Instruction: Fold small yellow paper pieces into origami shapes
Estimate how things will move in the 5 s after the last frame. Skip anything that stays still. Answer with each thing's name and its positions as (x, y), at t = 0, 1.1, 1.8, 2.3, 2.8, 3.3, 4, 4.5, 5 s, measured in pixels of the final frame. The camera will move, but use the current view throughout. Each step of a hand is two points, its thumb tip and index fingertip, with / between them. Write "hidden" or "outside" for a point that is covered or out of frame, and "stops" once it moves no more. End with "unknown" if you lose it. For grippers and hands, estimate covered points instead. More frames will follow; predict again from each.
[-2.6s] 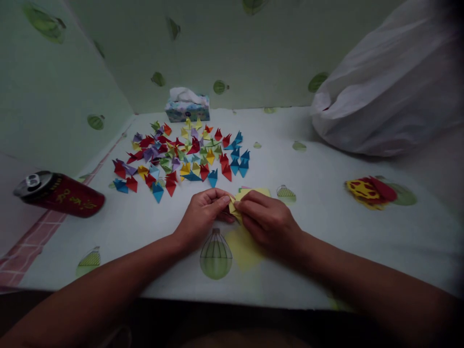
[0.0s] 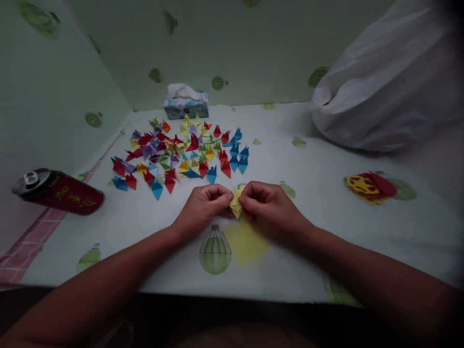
folded yellow origami paper: (236, 204) (236, 210) (238, 212) (238, 213) (237, 212) (237, 212) (238, 213) (239, 214) (235, 216)
left hand: (239, 195)/(236, 201) (240, 200)/(234, 208) (241, 204)/(236, 211) (241, 206)/(234, 211) (241, 202)/(237, 211) (241, 203)/(239, 212) (241, 207)/(238, 215) (248, 213)/(238, 212) (246, 208)/(240, 212)

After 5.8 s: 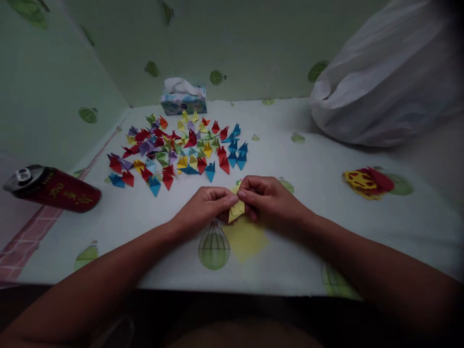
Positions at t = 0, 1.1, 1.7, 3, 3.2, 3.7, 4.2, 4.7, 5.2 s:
folded yellow origami paper: (236, 208) (231, 195) (232, 195) (232, 197) stops
left hand: (243, 199)/(240, 211) (233, 187)/(229, 199) (235, 190)/(230, 201) (236, 193)/(229, 198) (238, 194)/(230, 199) (237, 189)/(231, 197) (235, 189)/(230, 198) (237, 192)/(231, 200) (237, 191)/(233, 198)
right hand: (233, 194)/(244, 202) (235, 192)/(240, 200) (232, 196)/(240, 203) (232, 196)/(239, 204) (231, 195)/(240, 205) (233, 203)/(239, 207) (233, 203)/(238, 199) (236, 203)/(241, 208) (236, 201)/(242, 204)

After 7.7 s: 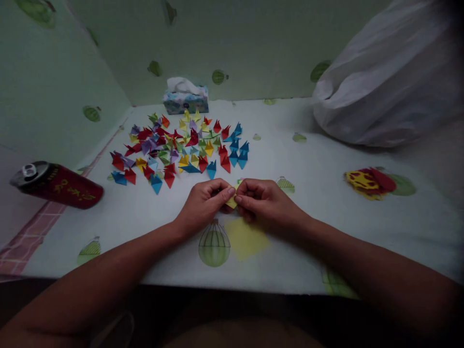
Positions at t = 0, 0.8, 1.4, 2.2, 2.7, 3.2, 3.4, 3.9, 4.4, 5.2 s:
folded yellow origami paper: (232, 201) (232, 201) (232, 203) (243, 207) (248, 203) (253, 190) (252, 191) (242, 181) stops
left hand: (239, 190)/(234, 199) (238, 189)/(232, 198) (239, 191)/(232, 199) (250, 197)/(238, 203) (256, 195)/(244, 197) (265, 187)/(246, 192) (263, 185)/(247, 189) (243, 172)/(241, 184) (244, 176)/(243, 186) (241, 182)/(239, 182)
right hand: (232, 199)/(241, 203) (233, 196)/(241, 203) (233, 197)/(242, 206) (239, 192)/(248, 197) (245, 185)/(254, 194) (259, 169)/(258, 185) (254, 170)/(260, 183) (245, 176)/(251, 180) (246, 177)/(252, 181) (245, 182)/(248, 182)

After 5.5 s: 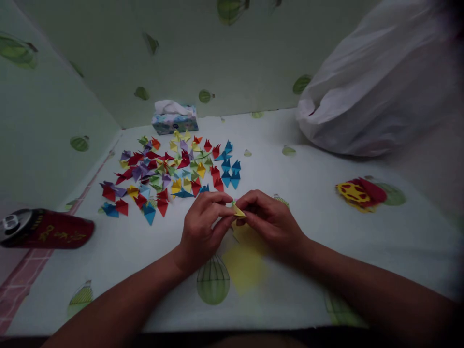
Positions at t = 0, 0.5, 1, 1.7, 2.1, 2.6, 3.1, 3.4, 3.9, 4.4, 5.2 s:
left hand: (233, 213)/(236, 214) (236, 216)/(237, 216) (239, 218)/(235, 210) (238, 215)/(232, 217) (237, 216)/(232, 216) (232, 211)/(229, 214) (234, 211)/(227, 210) (240, 216)/(232, 219) (233, 206)/(228, 212) (233, 208)/(225, 214) (234, 210)/(232, 209)
right hand: (240, 213)/(241, 214) (240, 215)/(239, 213) (239, 215)/(238, 215) (234, 219)/(234, 211) (241, 206)/(245, 209) (240, 206)/(244, 210) (241, 204)/(246, 208) (236, 212)/(240, 218) (238, 204)/(239, 213) (232, 218)/(239, 224) (240, 211)/(239, 215)

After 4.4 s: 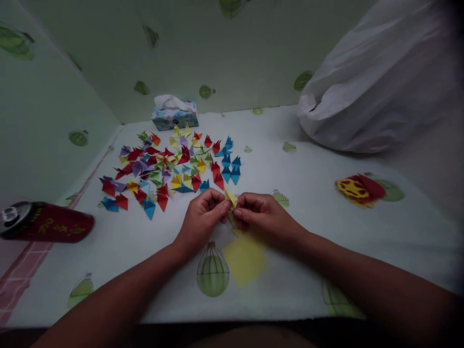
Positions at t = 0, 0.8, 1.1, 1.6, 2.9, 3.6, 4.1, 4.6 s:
folded yellow origami paper: (231, 202) (234, 204) (234, 203) (234, 206) (238, 201) (242, 202) (239, 204) (235, 209)
left hand: (233, 202)/(226, 208) (235, 204)/(232, 203) (234, 205)/(231, 205) (232, 206)/(233, 207) (229, 206)/(234, 195) (230, 207)/(238, 202) (229, 204)/(232, 198) (233, 202)/(224, 199)
right hand: (232, 212)/(239, 218) (241, 204)/(240, 208) (235, 210)/(237, 207) (239, 208)/(239, 217) (246, 199)/(246, 207) (243, 201)/(250, 207) (245, 204)/(253, 213) (238, 218)/(247, 227)

